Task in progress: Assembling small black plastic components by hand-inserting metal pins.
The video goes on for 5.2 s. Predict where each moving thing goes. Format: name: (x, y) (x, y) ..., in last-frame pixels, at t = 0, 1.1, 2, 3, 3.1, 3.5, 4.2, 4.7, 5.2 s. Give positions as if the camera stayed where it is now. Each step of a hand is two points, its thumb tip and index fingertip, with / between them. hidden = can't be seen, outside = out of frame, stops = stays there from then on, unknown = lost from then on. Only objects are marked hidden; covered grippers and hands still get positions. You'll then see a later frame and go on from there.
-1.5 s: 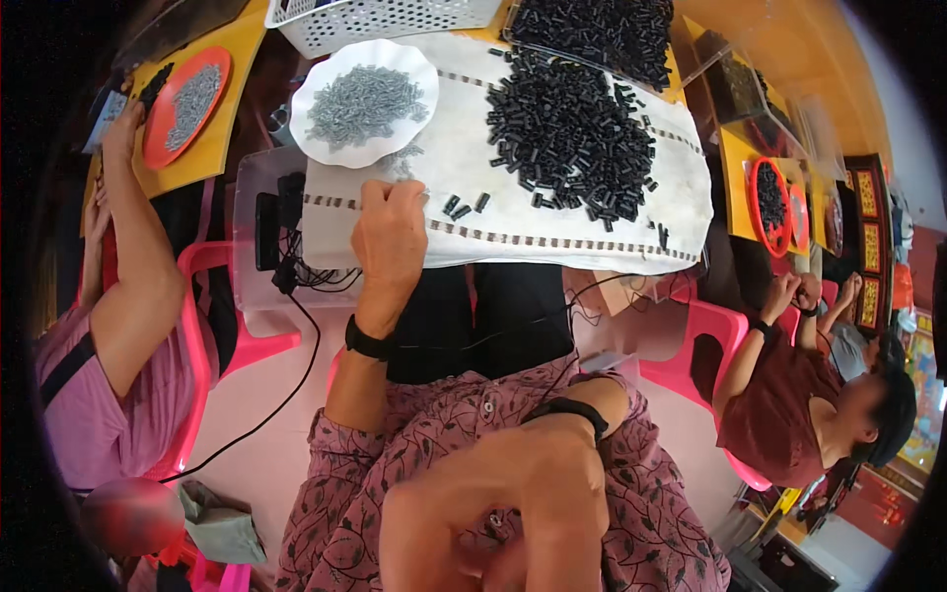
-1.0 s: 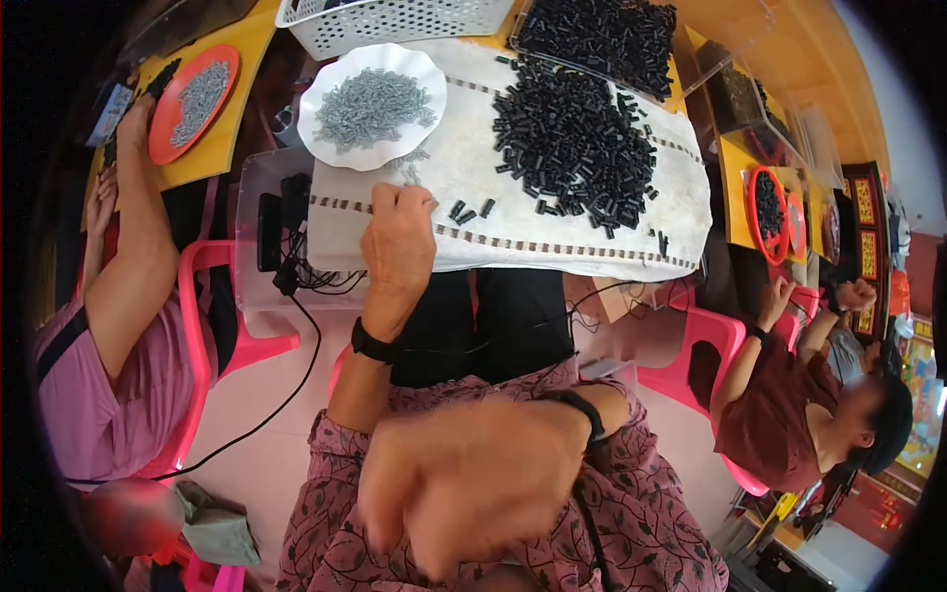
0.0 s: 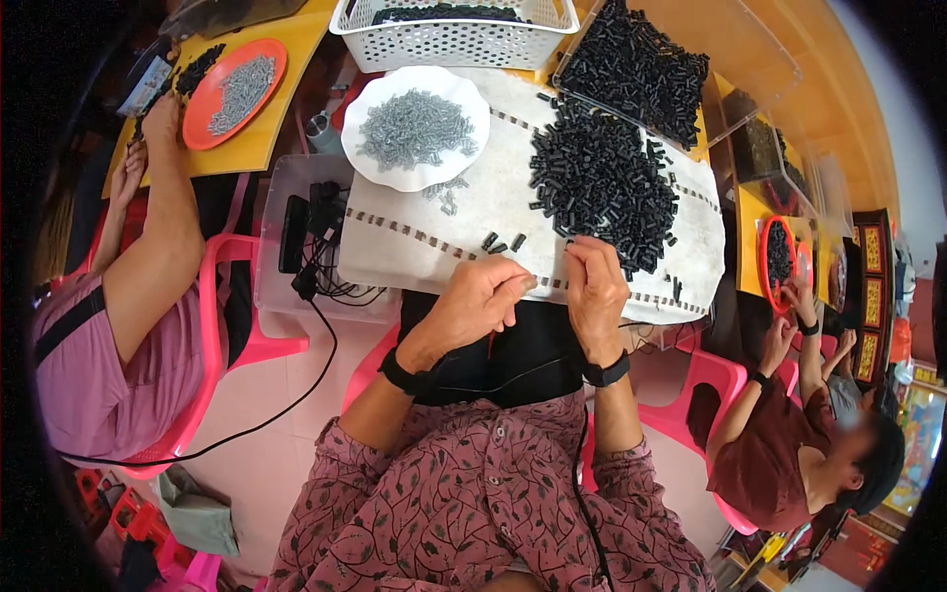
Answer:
small black plastic sleeve: hidden (527, 259) (528, 260) (531, 265) (530, 265) (531, 263) (491, 229) (449, 211) (491, 235)
left hand: (527, 281)/(529, 290) (513, 257)/(530, 250) (513, 260)/(531, 245) (517, 264)/(532, 253) (516, 261)/(530, 252) (514, 257)/(530, 251) (475, 229)/(487, 215) (433, 209)/(443, 195) (478, 231)/(490, 219)
right hand: (579, 255)/(577, 250) (533, 273)/(536, 265) (547, 267)/(546, 255) (548, 267)/(545, 257) (549, 268)/(543, 254) (551, 268)/(545, 251) (518, 241)/(514, 232) (476, 249)/(473, 244) (588, 275)/(592, 262)

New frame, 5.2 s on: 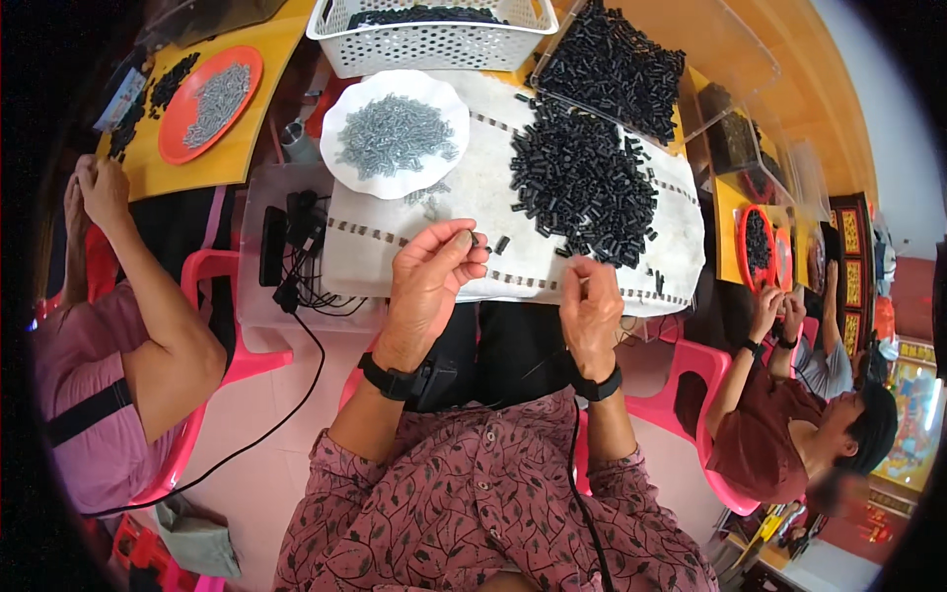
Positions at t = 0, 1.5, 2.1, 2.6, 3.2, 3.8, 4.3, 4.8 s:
small black plastic sleeve: (475, 240) (546, 273) (533, 274) (525, 271) (524, 267) (528, 275) stops
left hand: (461, 237)/(473, 224) (538, 265)/(549, 259) (523, 270)/(534, 261) (515, 267)/(526, 259) (514, 266)/(525, 255) (519, 272)/(531, 263) stops
right hand: (572, 274)/(575, 261) (598, 249)/(600, 232) (601, 251)/(600, 234) (570, 257)/(576, 246) (573, 254)/(575, 242) (562, 258)/(567, 235) (559, 263)/(561, 250) (582, 266)/(586, 255)

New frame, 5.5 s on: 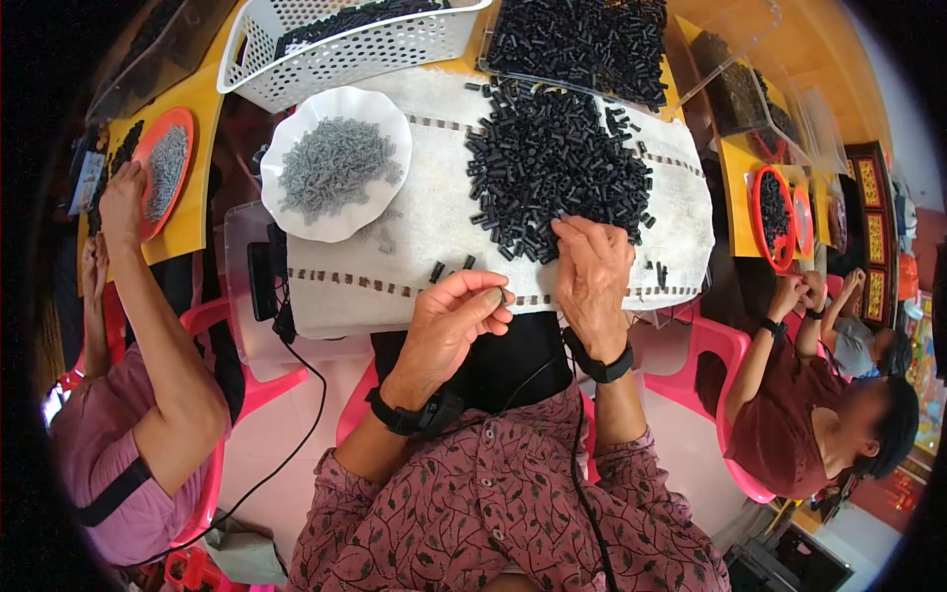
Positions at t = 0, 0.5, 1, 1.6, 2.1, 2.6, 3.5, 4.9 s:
right hand: (572, 249)/(563, 226) (603, 249)/(602, 239) (605, 248)/(604, 240) (569, 242)/(568, 228) (584, 237)/(582, 223) (584, 240)/(585, 228) (581, 231)/(582, 222) (592, 206)/(585, 196)

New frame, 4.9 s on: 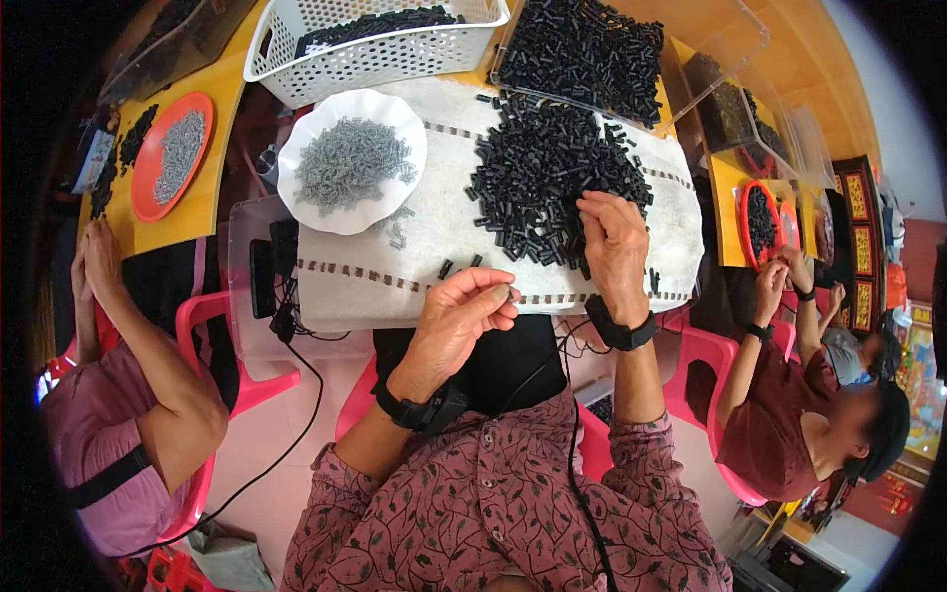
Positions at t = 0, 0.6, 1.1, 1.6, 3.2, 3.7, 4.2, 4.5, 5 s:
small black plastic sleeve: (511, 292) hidden hidden hidden (499, 272) (500, 275) (497, 273) stops
small black plastic piece: hidden hidden hidden hidden (539, 269) (526, 283) (520, 286) (516, 286) (511, 282)
right hand: (590, 214)/(584, 204) (567, 217)/(561, 209) (562, 219)/(562, 211) (558, 219)/(560, 213) (542, 277)/(540, 258) (531, 293)/(531, 271) (525, 297)/(523, 273) (521, 297)/(521, 273) (515, 298)/(517, 281)

